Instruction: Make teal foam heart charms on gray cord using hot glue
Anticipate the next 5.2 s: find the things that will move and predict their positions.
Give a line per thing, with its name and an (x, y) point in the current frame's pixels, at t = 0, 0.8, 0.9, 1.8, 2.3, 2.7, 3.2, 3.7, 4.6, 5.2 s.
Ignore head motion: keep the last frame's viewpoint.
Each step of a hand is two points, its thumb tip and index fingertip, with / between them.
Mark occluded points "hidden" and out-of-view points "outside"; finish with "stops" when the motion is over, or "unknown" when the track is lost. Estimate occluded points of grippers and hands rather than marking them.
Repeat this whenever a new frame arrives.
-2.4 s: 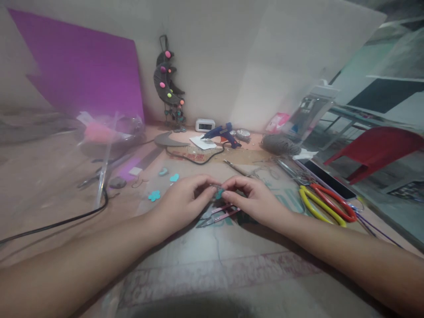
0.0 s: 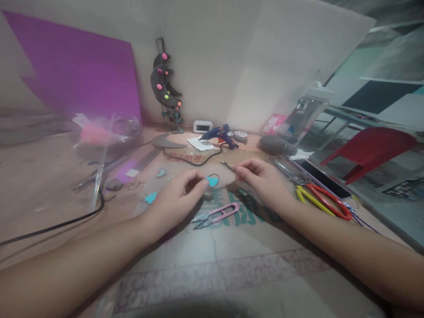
blue hot glue gun: (219, 134) (219, 134) (218, 132) (263, 159) (253, 184) stops
right hand: (235, 167)/(236, 172) (230, 143)/(230, 135) (225, 144)/(226, 137) (251, 169)/(248, 169) (244, 193)/(248, 192) stops

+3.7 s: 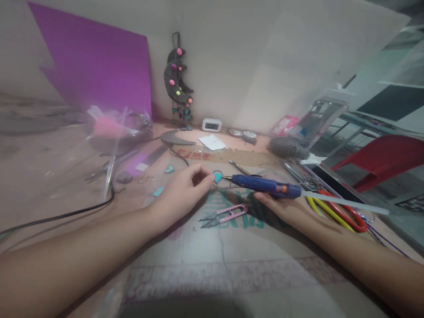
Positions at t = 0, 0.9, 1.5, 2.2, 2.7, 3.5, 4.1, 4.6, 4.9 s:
blue hot glue gun: (265, 186) (266, 186) (265, 187) (260, 148) (257, 129) (231, 133) stops

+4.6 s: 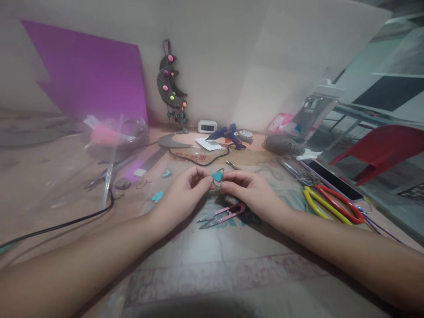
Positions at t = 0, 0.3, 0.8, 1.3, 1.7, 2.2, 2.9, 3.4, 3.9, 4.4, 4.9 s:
teal foam heart charm with gray cord loop: (217, 177) (218, 178) (221, 185) (220, 193) (220, 187) (222, 185) (220, 183) (221, 185) (224, 191) stops
left hand: (212, 178)/(212, 181) (213, 179)/(211, 183) (212, 185)/(216, 176) (215, 184)/(220, 186) (214, 183)/(214, 186) (217, 186)/(213, 195) (217, 186)/(217, 194) (216, 188)/(216, 196) (217, 196)/(217, 199) (218, 198)/(216, 203) (219, 199)/(217, 204)
right hand: (219, 185)/(216, 182) (220, 183)/(217, 182) (222, 185)/(224, 187) (221, 191)/(221, 193) (222, 184)/(224, 186) (226, 181)/(227, 185) (225, 178)/(226, 183) (231, 184)/(230, 184) (227, 187)/(227, 188) (225, 195)/(225, 192) (226, 195)/(226, 193)

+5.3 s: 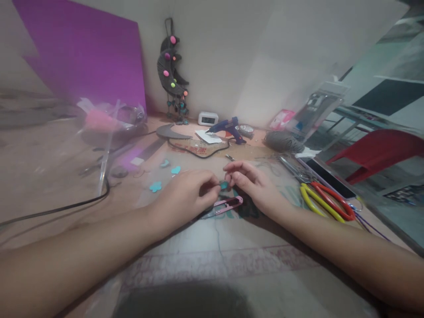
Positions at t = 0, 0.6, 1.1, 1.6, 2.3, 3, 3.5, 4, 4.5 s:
left hand: (216, 190)/(215, 194) (216, 190)/(214, 194) (216, 191)/(215, 196) (216, 184)/(215, 189) (223, 188)/(217, 198) (218, 181)/(217, 189) (218, 183)/(217, 189) (217, 186)/(221, 186) (219, 180)/(217, 186)
right hand: (230, 175)/(226, 173) (226, 181)/(224, 183) (226, 182)/(225, 185) (224, 180)/(225, 184) (228, 176)/(228, 182) (227, 178)/(228, 184) stops

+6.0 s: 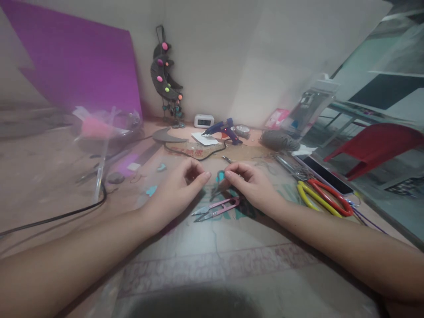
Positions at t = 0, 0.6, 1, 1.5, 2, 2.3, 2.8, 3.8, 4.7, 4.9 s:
left hand: (209, 173)/(203, 178) (216, 183)/(215, 188) (215, 183)/(213, 191) (215, 177)/(216, 183) (212, 184)/(213, 185) (214, 183)/(216, 178) (214, 177)/(217, 177) (209, 174)/(208, 180) (214, 179)/(213, 184) (215, 178)/(212, 186)
right hand: (224, 173)/(225, 179) (223, 177)/(224, 181) (220, 180)/(219, 181) (222, 181)/(222, 186) (222, 181)/(221, 185) (221, 182)/(220, 185) (221, 182)/(220, 185) (217, 188)/(220, 187) (222, 178)/(223, 183) (223, 176)/(224, 184)

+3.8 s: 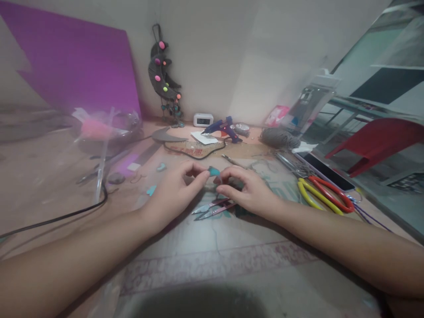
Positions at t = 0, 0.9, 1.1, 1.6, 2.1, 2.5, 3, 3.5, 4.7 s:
left hand: (209, 173)/(208, 179) (213, 177)/(212, 183) (214, 177)/(211, 184) (208, 170)/(210, 175) (206, 171)/(210, 170) (202, 173)/(207, 171) (204, 171)/(207, 170) (213, 174)/(213, 183) (209, 171)/(207, 180)
right hand: (217, 187)/(219, 185) (222, 176)/(222, 181) (223, 175)/(224, 182) (222, 175)/(224, 182) (222, 176)/(223, 183) (221, 177)/(223, 183) (221, 177)/(223, 184) (221, 177)/(223, 184) (223, 173)/(220, 172)

